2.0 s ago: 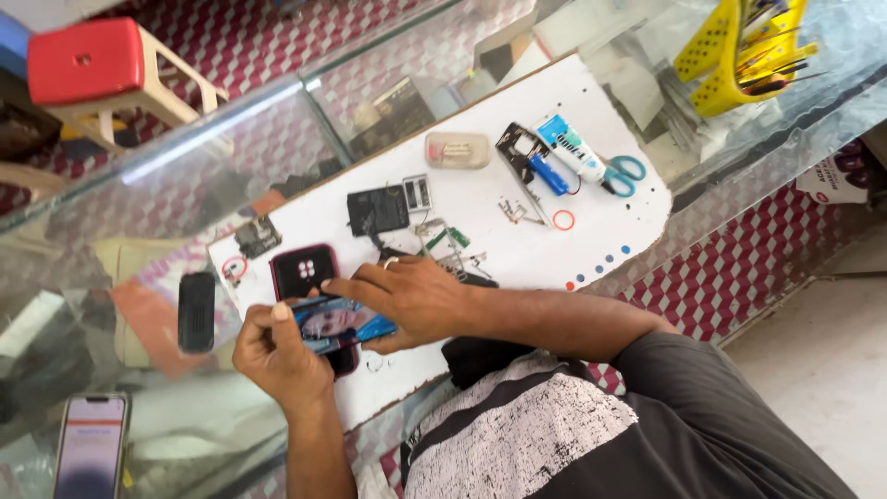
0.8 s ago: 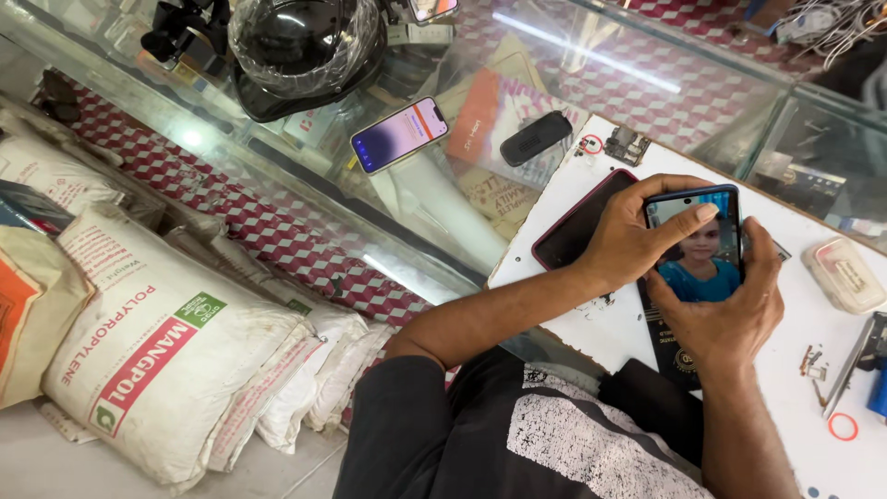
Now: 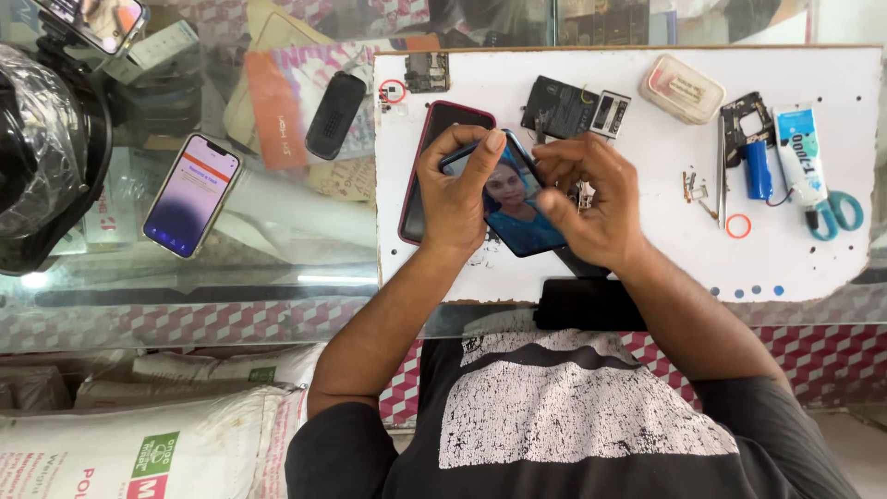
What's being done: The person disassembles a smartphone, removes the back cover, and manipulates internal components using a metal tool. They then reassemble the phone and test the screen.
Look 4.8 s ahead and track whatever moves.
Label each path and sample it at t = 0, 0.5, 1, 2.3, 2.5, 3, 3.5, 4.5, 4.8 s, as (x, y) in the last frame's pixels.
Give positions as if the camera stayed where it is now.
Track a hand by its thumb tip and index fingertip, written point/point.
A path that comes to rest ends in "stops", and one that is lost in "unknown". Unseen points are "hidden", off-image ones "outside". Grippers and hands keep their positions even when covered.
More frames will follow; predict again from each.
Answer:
blue smartphone: (510, 197) (518, 206) (519, 207) (531, 206) (532, 207) (528, 206) (529, 203) (518, 197) (516, 201)
small metal ejector pin: hidden (538, 169) (537, 162) (547, 156) (548, 153) (540, 150) (545, 148) (552, 143) (542, 143)
left hand: (496, 141)/(492, 144) (505, 152)/(502, 159) (505, 149)/(503, 160) (514, 136)/(508, 149) (512, 134)/(505, 150) (508, 136)/(505, 150) (518, 139)/(512, 150) (503, 135)/(500, 142) (502, 142)/(502, 147)
right hand: (531, 203)/(542, 146) (544, 176)/(546, 172) (547, 168)/(548, 161) (560, 160)/(560, 157) (562, 156)/(562, 152) (548, 159)/(550, 140) (558, 156)/(556, 142) (567, 125)/(569, 120) (555, 138)/(562, 130)

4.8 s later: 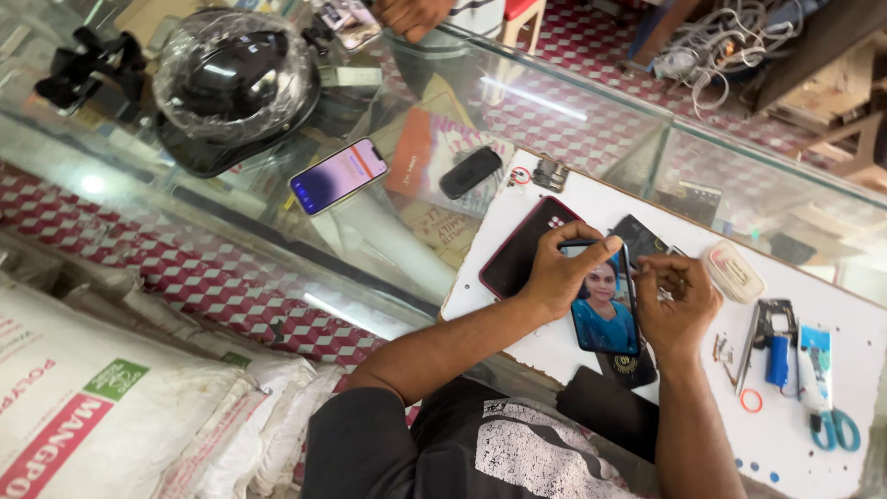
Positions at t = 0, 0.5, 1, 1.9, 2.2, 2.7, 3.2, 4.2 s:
blue smartphone: (600, 295) (600, 306) (593, 311) (615, 289) (614, 289) (618, 296) (597, 299) (597, 290)
small metal ejector pin: (635, 265) (633, 268) (635, 275) (655, 265) (627, 276) (639, 283) (656, 288) (668, 297)
left hand: (613, 247)/(605, 253) (609, 252)/(603, 256) (602, 248)/(595, 245) (626, 223)/(622, 224) (620, 227)/(616, 227) (630, 255)/(624, 229) (609, 248)/(606, 229) (606, 243)/(597, 225)
right hand: (647, 266)/(655, 262) (642, 274)/(647, 263) (649, 275)/(653, 266) (655, 265)/(657, 267) (625, 282)/(638, 286) (636, 288)/(646, 292) (671, 300)/(669, 287) (678, 303)/(684, 294)

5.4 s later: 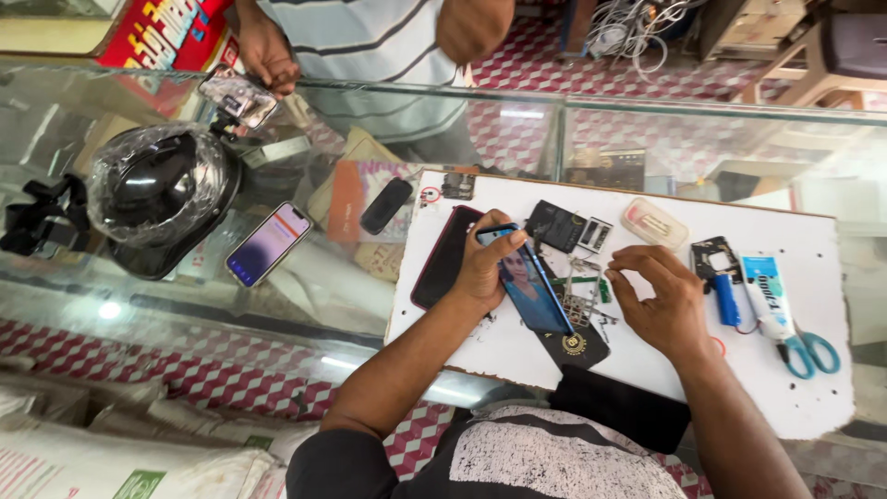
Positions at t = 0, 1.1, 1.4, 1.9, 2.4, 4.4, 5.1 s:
blue smartphone: (527, 281) (551, 269) (552, 277) (552, 289) (551, 279) (464, 282) (624, 275)
small metal ejector pin: (604, 268) (607, 264) (618, 253) (590, 257) (592, 252) hidden hidden
left hand: (522, 239)/(508, 232) (525, 220)/(530, 195) (528, 236)/(536, 212) (537, 241)/(537, 219) (535, 232)/(532, 217) (466, 253)/(470, 249) (633, 228)/(625, 223)
right hand: (615, 273)/(618, 265) (613, 273)/(618, 265) (623, 261)/(628, 254) (604, 261)/(598, 251) (601, 262)/(599, 248) unknown

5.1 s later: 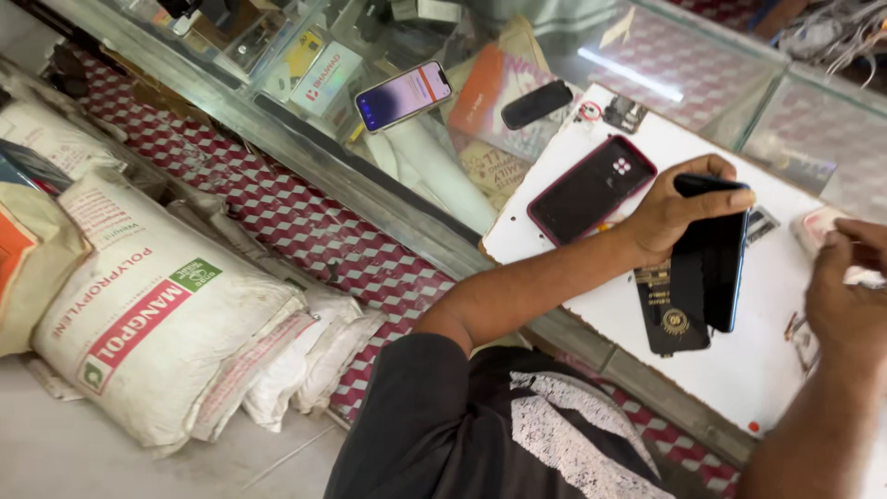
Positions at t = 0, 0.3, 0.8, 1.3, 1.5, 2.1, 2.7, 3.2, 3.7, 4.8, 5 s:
blue smartphone: (711, 252) (686, 249) (658, 237) (657, 238) (657, 236) (662, 232) (666, 234) (671, 230) (676, 230) stops
small metal ejector pin: hidden hidden (719, 213) (715, 220) (715, 218) (717, 213) (736, 210) stops
left hand: (743, 201)/(731, 192) (704, 189)/(694, 181) (669, 176)/(662, 165) (668, 172)/(661, 162) (668, 170)/(662, 161) (668, 169)/(658, 160) (675, 170)/(664, 158) (676, 166)/(667, 151) (685, 169)/(674, 153) (695, 164)/(682, 152) (693, 167)/(682, 152)
right hand: (827, 268)/(824, 257) (802, 238)/(802, 226) (726, 217)/(732, 210) (724, 223)/(726, 214) (736, 225)/(724, 209) (726, 219)/(734, 207) (746, 219)/(750, 209) (743, 215)/(748, 207) stops

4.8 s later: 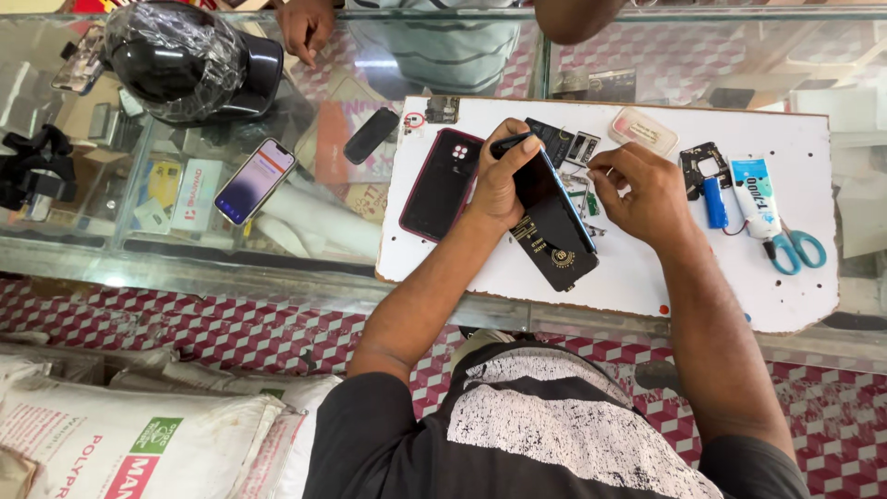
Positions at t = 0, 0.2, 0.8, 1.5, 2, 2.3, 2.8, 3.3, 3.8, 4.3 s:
blue smartphone: (543, 195) (543, 197) (545, 196) (541, 215) (542, 211) (539, 209) (543, 204) (545, 199) (553, 197) (556, 220)
small metal ejector pin: (583, 168) (585, 168) (585, 169) (582, 173) (580, 173) (578, 173) (635, 162) (553, 193) (557, 189) (570, 186)
left hand: (534, 142)/(526, 136) (533, 145)/(525, 136) (531, 146)/(524, 138) (523, 177)/(523, 161) (521, 178)/(524, 160) (520, 175)/(522, 157) (524, 168)/(520, 153) (527, 174)/(531, 157) (545, 183)/(539, 163) (534, 191)/(545, 162)
right hand: (594, 173)/(596, 164) (593, 175)/(595, 163) (593, 177)/(593, 167) (590, 178)/(590, 169) (589, 179)/(589, 169) (587, 178)/(586, 167) (639, 171)/(638, 164) (567, 197)/(561, 184) (569, 196)/(567, 184) (579, 190)/(578, 181)

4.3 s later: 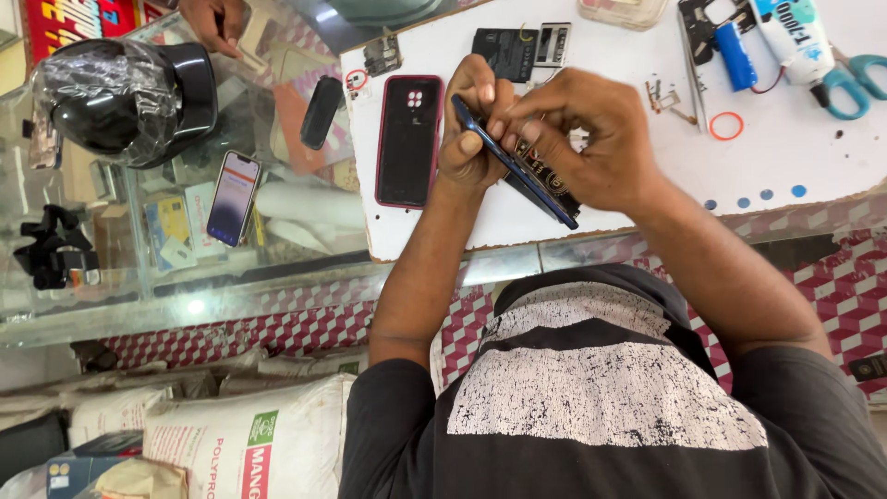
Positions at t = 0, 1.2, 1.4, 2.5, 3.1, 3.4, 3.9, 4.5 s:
blue smartphone: (513, 164) (505, 156) (507, 149) (503, 136) (500, 148) (498, 148) (502, 140) (491, 128)
small metal ejector pin: (510, 123) (537, 58) (535, 52) (538, 78) (534, 87) (520, 108) (504, 115) (502, 106)
left hand: (472, 141)/(482, 95) (458, 124)/(473, 32) (465, 115)/(471, 55) (467, 97)/(454, 79) (464, 122)/(454, 96) (468, 124)/(456, 99) (485, 106)/(466, 88) (494, 100)/(472, 86)
right hand: (523, 123)/(517, 114) (547, 66)/(547, 37) (546, 67)/(546, 40) (549, 74)/(542, 56) (549, 83)/(555, 70) (539, 107)/(538, 96) (516, 119)/(522, 106) (515, 112)/(512, 103)

